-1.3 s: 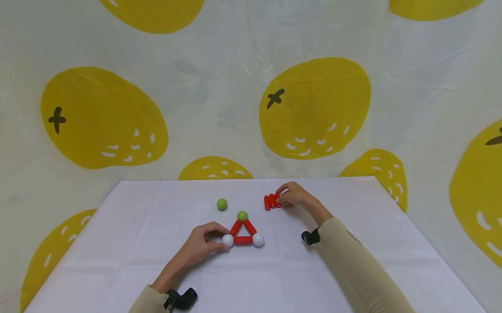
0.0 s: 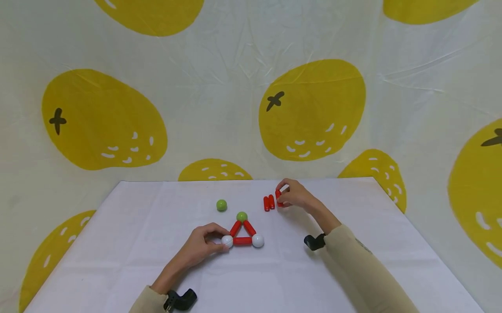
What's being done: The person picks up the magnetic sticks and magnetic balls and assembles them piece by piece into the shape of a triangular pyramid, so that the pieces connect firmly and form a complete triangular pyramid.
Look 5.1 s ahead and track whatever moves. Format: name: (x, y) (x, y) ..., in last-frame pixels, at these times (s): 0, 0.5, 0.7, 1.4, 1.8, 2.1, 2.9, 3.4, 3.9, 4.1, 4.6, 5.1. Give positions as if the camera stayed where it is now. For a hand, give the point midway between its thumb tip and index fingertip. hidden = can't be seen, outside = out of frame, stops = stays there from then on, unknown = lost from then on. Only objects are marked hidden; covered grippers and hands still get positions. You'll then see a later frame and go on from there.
red magnetic stick: (279, 197) (264, 208) (259, 215) (251, 226) stops
right hand: (282, 195) (268, 207) (262, 213) (254, 227) (253, 228) (252, 227) (267, 211) (277, 198) (277, 198) (276, 199) (278, 199) (280, 196)

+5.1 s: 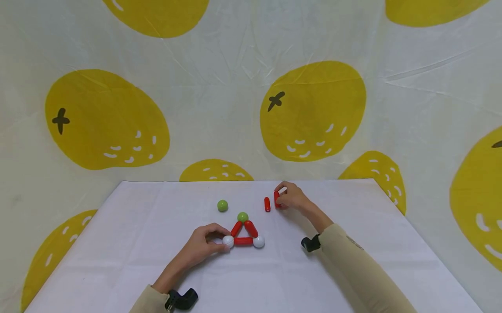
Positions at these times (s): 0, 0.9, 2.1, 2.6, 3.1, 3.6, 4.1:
red magnetic stick: (277, 199) (256, 200) (242, 209) (242, 211) stops
right hand: (281, 197) (259, 197) (246, 209) (245, 213) (245, 215) (252, 209) (271, 194)

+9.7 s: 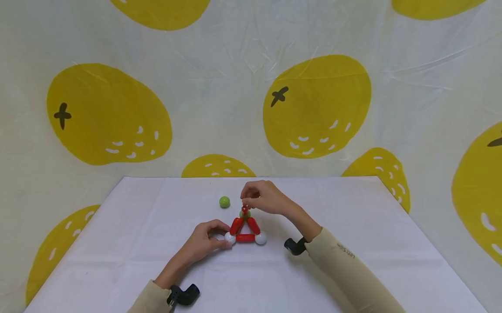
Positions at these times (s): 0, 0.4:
right hand: (247, 203) (237, 195)

